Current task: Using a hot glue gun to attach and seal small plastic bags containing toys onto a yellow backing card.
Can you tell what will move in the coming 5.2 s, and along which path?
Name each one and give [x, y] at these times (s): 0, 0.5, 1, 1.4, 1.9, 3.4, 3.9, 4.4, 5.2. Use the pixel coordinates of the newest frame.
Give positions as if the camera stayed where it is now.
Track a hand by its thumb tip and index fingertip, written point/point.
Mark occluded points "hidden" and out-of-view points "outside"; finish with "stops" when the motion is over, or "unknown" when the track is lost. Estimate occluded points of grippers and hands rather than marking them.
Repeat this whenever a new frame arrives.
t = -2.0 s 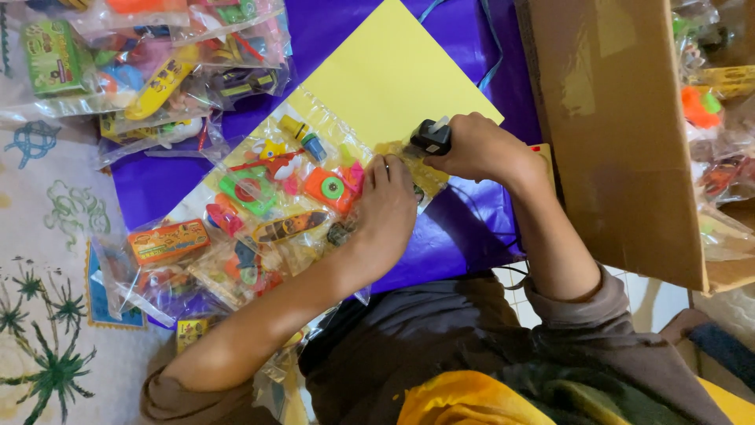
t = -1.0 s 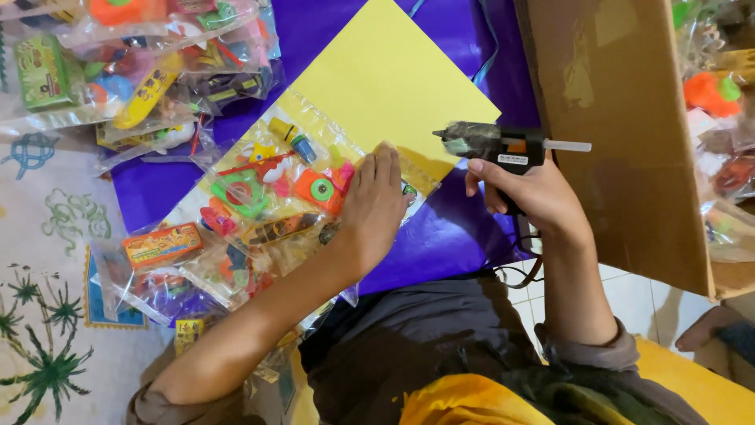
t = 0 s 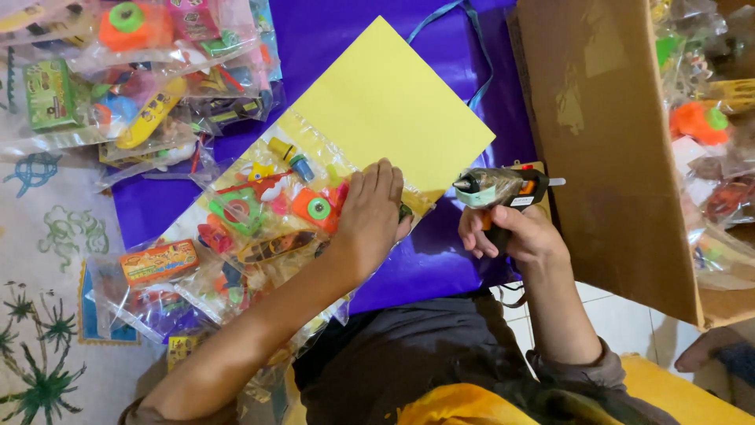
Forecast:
black hot glue gun: [501, 189] [490, 170] [466, 181] [467, 172] [482, 150] [443, 180] [445, 182] [443, 178] [441, 176]
clear bag with toy car and yellow trumpet: [401, 217] [400, 218] [400, 220] [401, 219] [364, 247] [362, 234] stops
left hand: [413, 218]/[394, 170] [422, 222]/[395, 169] [418, 230]/[395, 170] [421, 230]/[396, 169] [426, 210]/[392, 170] [416, 188]/[389, 176] stops
right hand: [500, 206]/[477, 226] [474, 181]/[463, 202] [442, 190]/[435, 201] [459, 179]/[440, 195] [479, 153]/[451, 168] [430, 192]/[432, 214] [432, 197]/[437, 221] [429, 195]/[442, 220] [427, 191]/[445, 219]

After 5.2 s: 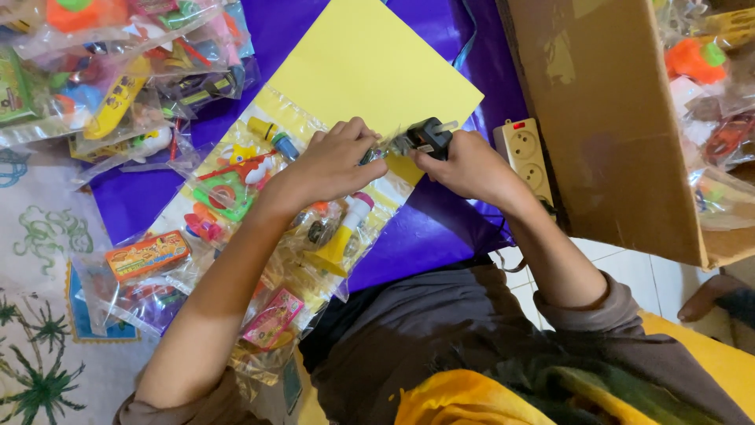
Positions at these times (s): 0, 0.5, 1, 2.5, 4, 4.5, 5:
black hot glue gun: [425, 139] [429, 144] [429, 150] [538, 174] [472, 174] [431, 164] [452, 171]
clear bag with toy car and yellow trumpet: [353, 210] [353, 210] [352, 208] [390, 186] [346, 215] [343, 211] [350, 233]
left hand: [397, 157]/[373, 147] [399, 156]/[375, 143] [398, 164]/[375, 143] [391, 198]/[378, 144] [388, 140]/[373, 157] [380, 130]/[375, 156] [392, 147]/[380, 164]
right hand: [411, 157]/[433, 185] [412, 163]/[436, 189] [421, 174]/[457, 187] [544, 198]/[505, 221] [453, 195]/[459, 220] [414, 184]/[431, 204] [438, 193]/[454, 212]

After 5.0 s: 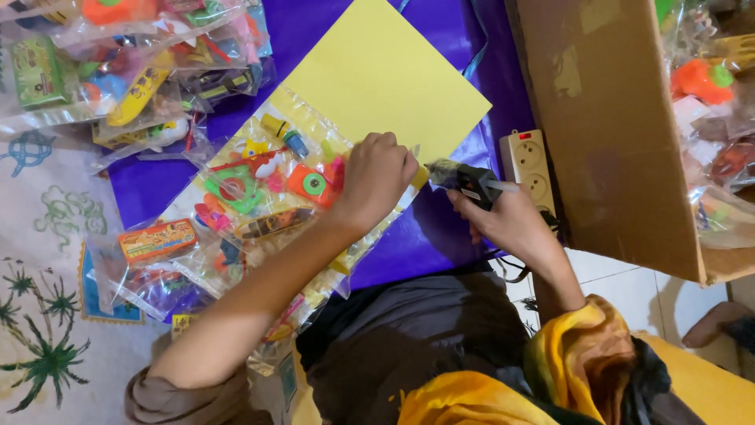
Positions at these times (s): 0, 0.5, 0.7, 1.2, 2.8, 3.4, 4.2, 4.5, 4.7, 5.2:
black hot glue gun: [466, 181] [469, 187] [470, 188] [477, 187] [512, 197] [486, 208] [504, 209] [492, 212] [486, 212] [478, 206]
clear bag with toy car and yellow trumpet: [363, 236] [357, 171] [356, 172] [402, 178] [378, 257] [365, 242] [372, 197] [371, 251] stops
left hand: [408, 155]/[395, 171] [411, 175]/[406, 160] [405, 176]/[403, 156] [404, 187]/[393, 152] outside [426, 202]/[422, 200] [427, 188]/[419, 186] [424, 175]/[412, 190] [424, 172]/[411, 191] [423, 166]/[418, 184]
right hand: [452, 201]/[466, 220] [455, 205]/[468, 229] [458, 207]/[470, 228] [459, 208]/[471, 217] [484, 223]/[503, 247] [465, 230]/[476, 238] [476, 222]/[476, 244] [470, 230]/[480, 258] [465, 230]/[475, 254] [462, 224]/[468, 239]

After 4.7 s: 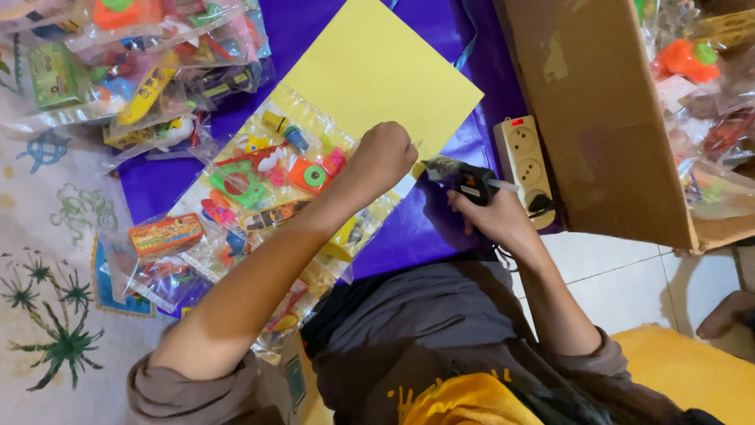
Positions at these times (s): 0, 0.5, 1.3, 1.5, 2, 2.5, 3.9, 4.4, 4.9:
black hot glue gun: [466, 178] [459, 174] [455, 172] [454, 172] [452, 169] [453, 169] [454, 173] [438, 169] [515, 148]
clear bag with toy car and yellow trumpet: [359, 222] [361, 219] [360, 218] [359, 219] [359, 220] [359, 220] [359, 222] [359, 223] [358, 160]
left hand: [407, 147]/[395, 165] [407, 141]/[402, 159] [408, 143]/[402, 156] [408, 143]/[401, 154] [409, 144]/[401, 155] [408, 146]/[400, 155] [410, 151]/[402, 157] [409, 151]/[400, 158] [409, 167]/[407, 165]
right hand: [447, 197]/[458, 220] [444, 193]/[451, 207] [438, 192]/[451, 201] [437, 190]/[450, 200] [435, 192]/[453, 205] [439, 192]/[449, 199] [442, 197]/[453, 203] [438, 189]/[467, 200] [502, 176]/[503, 177]

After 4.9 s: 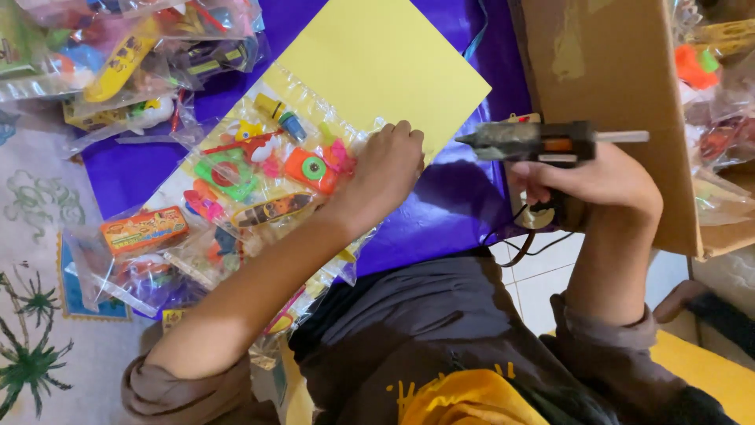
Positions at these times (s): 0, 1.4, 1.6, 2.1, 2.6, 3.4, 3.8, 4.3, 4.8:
black hot glue gun: [537, 144] [492, 113] [409, 43] [526, 171] [533, 131] [482, 147] [469, 143] [453, 117] [509, 166]
clear bag with toy car and yellow trumpet: [363, 148] [389, 205] stops
left hand: [415, 157]/[412, 154] [513, 194]/[502, 192] [442, 120]/[461, 117] [519, 177]/[547, 209] [485, 176]/[497, 197] [439, 147]/[430, 126] [457, 152]/[443, 111] [440, 145]/[418, 116] [484, 192]/[509, 178]
right hand: [520, 174]/[520, 174] [568, 169]/[496, 139] [555, 251]/[513, 226] [502, 185]/[530, 131] [497, 159]/[529, 116] [461, 178]/[481, 129] [471, 184]/[482, 135] [660, 163]/[640, 141] [518, 142]/[486, 132]

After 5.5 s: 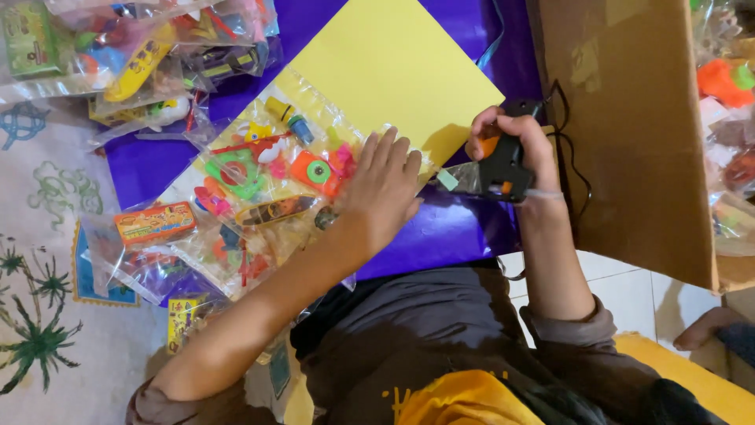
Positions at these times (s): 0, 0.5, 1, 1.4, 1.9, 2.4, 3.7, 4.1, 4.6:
black hot glue gun: [501, 165] [519, 160] [507, 168] [508, 170] [520, 190] [519, 190] [489, 164] [489, 159] [479, 153]
clear bag with toy car and yellow trumpet: [352, 189] [360, 161] [374, 161] [372, 164] [375, 175] [382, 176] [374, 157] [372, 158] [366, 160]
left hand: [413, 197]/[413, 155] [417, 195]/[412, 160] [420, 168]/[417, 162] [423, 165]/[422, 160] [422, 191]/[424, 172] [425, 169]/[428, 169] [416, 167]/[417, 166] stops
right hand: [505, 120]/[476, 126] [523, 112]/[491, 121] [514, 130]/[488, 131] [513, 139]/[491, 135] [518, 159]/[498, 152] [514, 164]/[497, 157] [497, 130]/[480, 128] [490, 126]/[474, 124] [470, 119]/[460, 122]

